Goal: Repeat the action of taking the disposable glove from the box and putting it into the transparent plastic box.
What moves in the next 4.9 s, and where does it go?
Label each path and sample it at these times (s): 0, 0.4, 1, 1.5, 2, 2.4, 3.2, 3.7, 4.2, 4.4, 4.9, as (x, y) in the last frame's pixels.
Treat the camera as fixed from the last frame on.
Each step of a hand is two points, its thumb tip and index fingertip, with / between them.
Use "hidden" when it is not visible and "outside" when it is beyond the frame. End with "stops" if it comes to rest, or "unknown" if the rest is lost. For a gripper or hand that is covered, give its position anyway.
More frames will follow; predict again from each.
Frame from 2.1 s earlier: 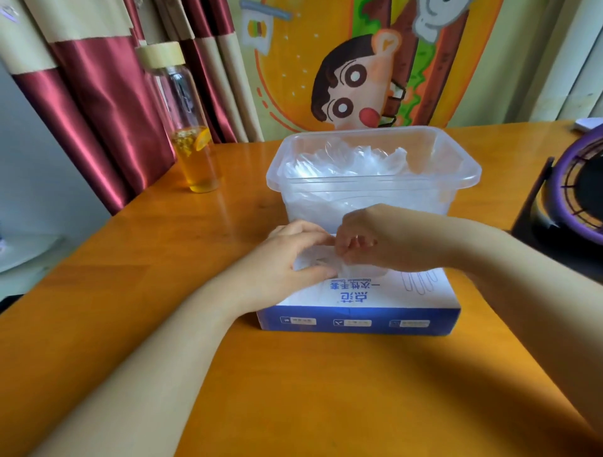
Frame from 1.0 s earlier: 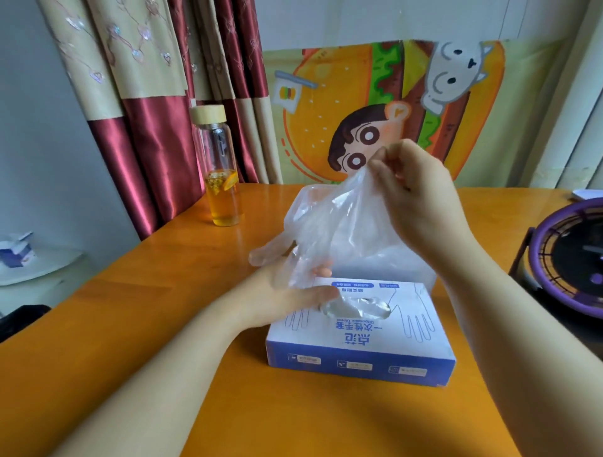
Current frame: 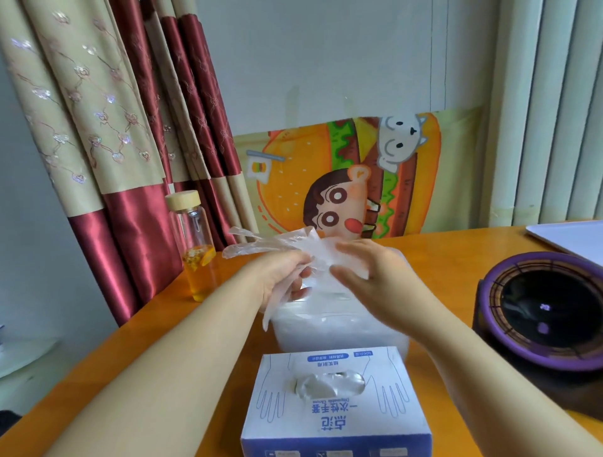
blue and white glove box: (334, 407) (334, 407) (334, 407) (334, 407) (334, 407) (334, 407) (348, 408) (345, 411) stops
clear disposable glove: (306, 259) (324, 251) (339, 282) (334, 292) (327, 283) (303, 291) stops
clear disposable glove: hidden hidden hidden hidden hidden (327, 385) (326, 382) (321, 379) (333, 361) (338, 359) (346, 334)
left hand: (315, 260)/(317, 268) (294, 261)/(296, 264) (327, 278)/(334, 283) (325, 305)/(329, 295) (309, 296)/(316, 293) (302, 290)/(316, 286) (318, 417)/(318, 361) (318, 416)/(319, 356) stops
right hand: (326, 263)/(328, 239) (375, 256)/(368, 236) (361, 292)/(378, 277) (365, 299)/(355, 296) (351, 312)/(342, 279) (327, 332)/(318, 331) (325, 347)/(321, 349) (317, 359)/(315, 349) (312, 310)/(313, 306) (307, 306)/(315, 302) (308, 262)/(350, 269)

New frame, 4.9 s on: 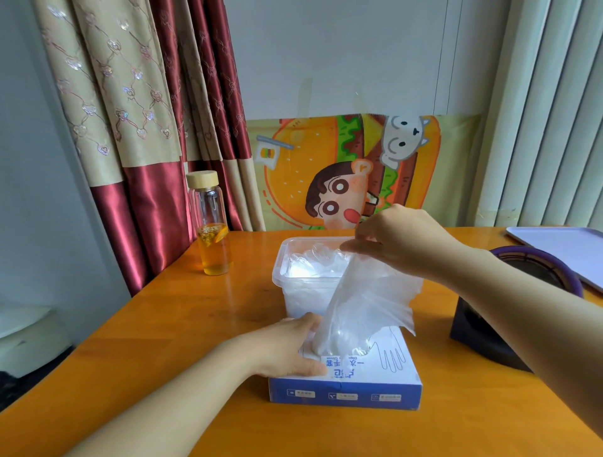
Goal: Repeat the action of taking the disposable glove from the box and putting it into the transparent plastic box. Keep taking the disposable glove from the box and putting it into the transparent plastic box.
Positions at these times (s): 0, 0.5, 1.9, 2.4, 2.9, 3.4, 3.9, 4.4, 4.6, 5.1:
blue and white glove box: (345, 367) (304, 328) stops
clear disposable glove: (367, 297) (355, 221) (333, 246) (328, 266) (336, 273) (337, 256) (333, 270) (339, 272) (338, 272) (337, 259)
left hand: (332, 366)/(330, 320) (335, 325)/(320, 268) (350, 241)/(353, 247) (347, 252)/(354, 246) (310, 293)/(316, 292) (320, 269)/(327, 258) (310, 275)/(328, 267) (314, 288)/(310, 296) (314, 297)/(307, 301) (316, 260)/(322, 269)
right hand: (337, 240)/(369, 248) (384, 157)/(406, 196) (343, 252)/(334, 243) (360, 292)/(350, 273) (357, 292)/(355, 280) (349, 255)/(336, 255) (350, 296)/(342, 276) (352, 299)/(351, 283) (348, 303)/(353, 283) (349, 272)/(353, 281)

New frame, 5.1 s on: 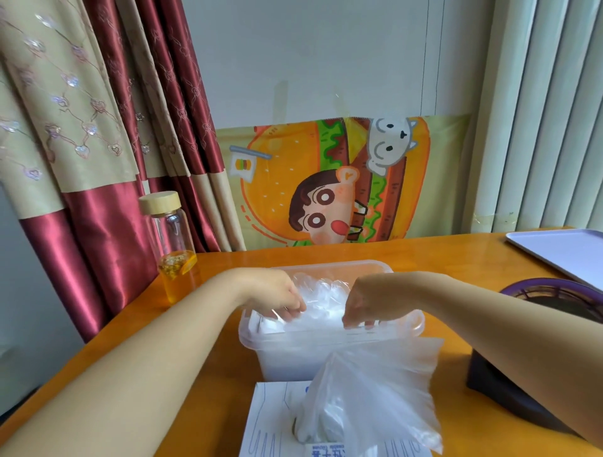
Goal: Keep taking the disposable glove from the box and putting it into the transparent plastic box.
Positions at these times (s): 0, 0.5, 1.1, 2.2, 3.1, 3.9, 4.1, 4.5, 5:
blue and white glove box: (325, 433) (325, 433) (333, 432) (336, 426) (336, 426) (336, 426) (338, 432) (338, 433) (338, 440)
clear disposable glove: (322, 306) (310, 325) (310, 325) hidden hidden hidden hidden hidden hidden
clear disposable glove: (375, 394) (375, 394) (349, 400) (317, 287) (330, 317) (321, 310) (321, 310) (321, 310) hidden
clear disposable glove: hidden hidden hidden (328, 421) (328, 421) (328, 421) (324, 425) (334, 424) (328, 368)
left hand: (298, 300)/(306, 308) (242, 264)/(255, 253) (339, 431)/(334, 368) (272, 260)/(279, 251) (303, 343)/(314, 323) (319, 394)/(329, 370) (325, 438)/(330, 395) (317, 424)/(327, 401) outside/(344, 389)
right hand: (339, 315)/(344, 323) (350, 281)/(340, 288) (370, 398)/(307, 372) (363, 246)/(362, 240) (356, 329)/(341, 303) (343, 425)/(324, 400) (333, 436)/(326, 418) (331, 392)/(326, 393) (328, 298)/(329, 304)

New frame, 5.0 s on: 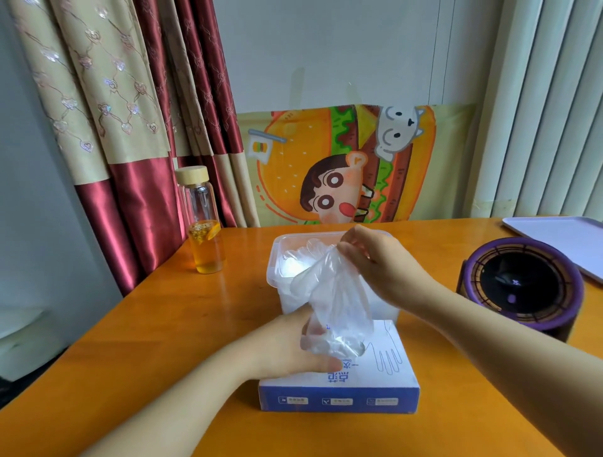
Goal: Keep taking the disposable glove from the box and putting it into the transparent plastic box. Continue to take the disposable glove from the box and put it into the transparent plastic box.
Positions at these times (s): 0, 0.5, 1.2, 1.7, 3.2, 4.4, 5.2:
blue and white glove box: (339, 371) (341, 360) (341, 360) (341, 360) (341, 360) (348, 366) (347, 361)
clear disposable glove: (334, 297) (342, 264) (338, 253) (325, 218) (333, 265) stops
clear disposable glove: hidden hidden (337, 338) (337, 338) (337, 338) (323, 346) (335, 338)
left hand: (349, 361)/(346, 314) (331, 222)/(328, 238) (310, 243)/(319, 258) (294, 206)/(299, 216) (315, 267)/(324, 247) (337, 362)/(337, 324) (335, 362)/(332, 312)
right hand: (337, 241)/(337, 248) (357, 190)/(340, 209) (355, 210)/(363, 214) (364, 192)/(364, 174) (358, 272)/(352, 258) (323, 344)/(340, 352) (341, 330)/(340, 322)

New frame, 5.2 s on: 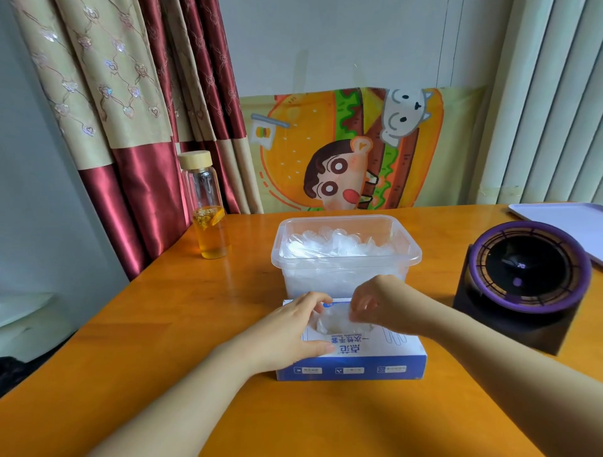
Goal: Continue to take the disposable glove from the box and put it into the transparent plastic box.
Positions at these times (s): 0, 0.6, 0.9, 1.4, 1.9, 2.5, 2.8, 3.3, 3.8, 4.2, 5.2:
clear disposable glove: (339, 320) (350, 268) (366, 250) (340, 222) (333, 225) (344, 247) (343, 246) (335, 246) stops
left hand: (340, 343)/(336, 295) (340, 345)/(336, 287) (332, 283)/(306, 240) (318, 200)/(321, 203) (293, 198)/(294, 199) (307, 256)/(327, 257) (324, 266)/(319, 261) (312, 262)/(323, 261) (296, 233)/(308, 224) (346, 330)/(344, 294) (327, 318)/(320, 305)
right hand: (345, 313)/(344, 305) (352, 212)/(356, 225) (362, 218)/(359, 229) (390, 181)/(373, 201) (378, 236)/(367, 210) (377, 256)/(379, 251) (369, 263)/(373, 243) (352, 282)/(343, 265) (354, 244)/(346, 230) (350, 322)/(347, 315) (346, 319)/(352, 321)

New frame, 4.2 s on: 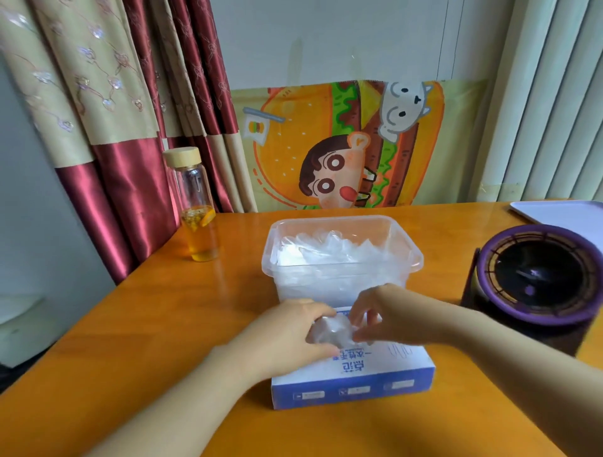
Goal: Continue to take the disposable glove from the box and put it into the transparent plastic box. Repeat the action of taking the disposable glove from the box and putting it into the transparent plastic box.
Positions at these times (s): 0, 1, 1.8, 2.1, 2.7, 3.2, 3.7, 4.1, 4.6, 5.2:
blue and white glove box: (351, 363) (351, 366) (351, 366) (359, 371) (380, 368) (389, 365) (385, 357) stops
clear disposable glove: (332, 332) (333, 330) (332, 315) (339, 312) (413, 266) (406, 249) (329, 235) (327, 205) (320, 212) (343, 241)
clear disposable glove: hidden hidden hidden hidden (363, 347) (387, 347) (341, 332) stops
left hand: (345, 345)/(342, 304) (324, 332)/(316, 318) (333, 278)/(337, 270) (337, 318)/(331, 271) (351, 342)/(374, 330) (397, 354)/(375, 341) (368, 216)/(375, 201) (297, 186)/(318, 168) (262, 204)/(254, 193) (352, 258)/(335, 261)
right hand: (350, 335)/(346, 326) (345, 332)/(352, 333) (336, 316)/(342, 308) (351, 290)/(354, 302) (451, 239)/(442, 243) (422, 209)/(416, 219) (346, 202)/(345, 208) (379, 190)/(385, 165) (360, 211)/(346, 198) (371, 228)/(360, 225)

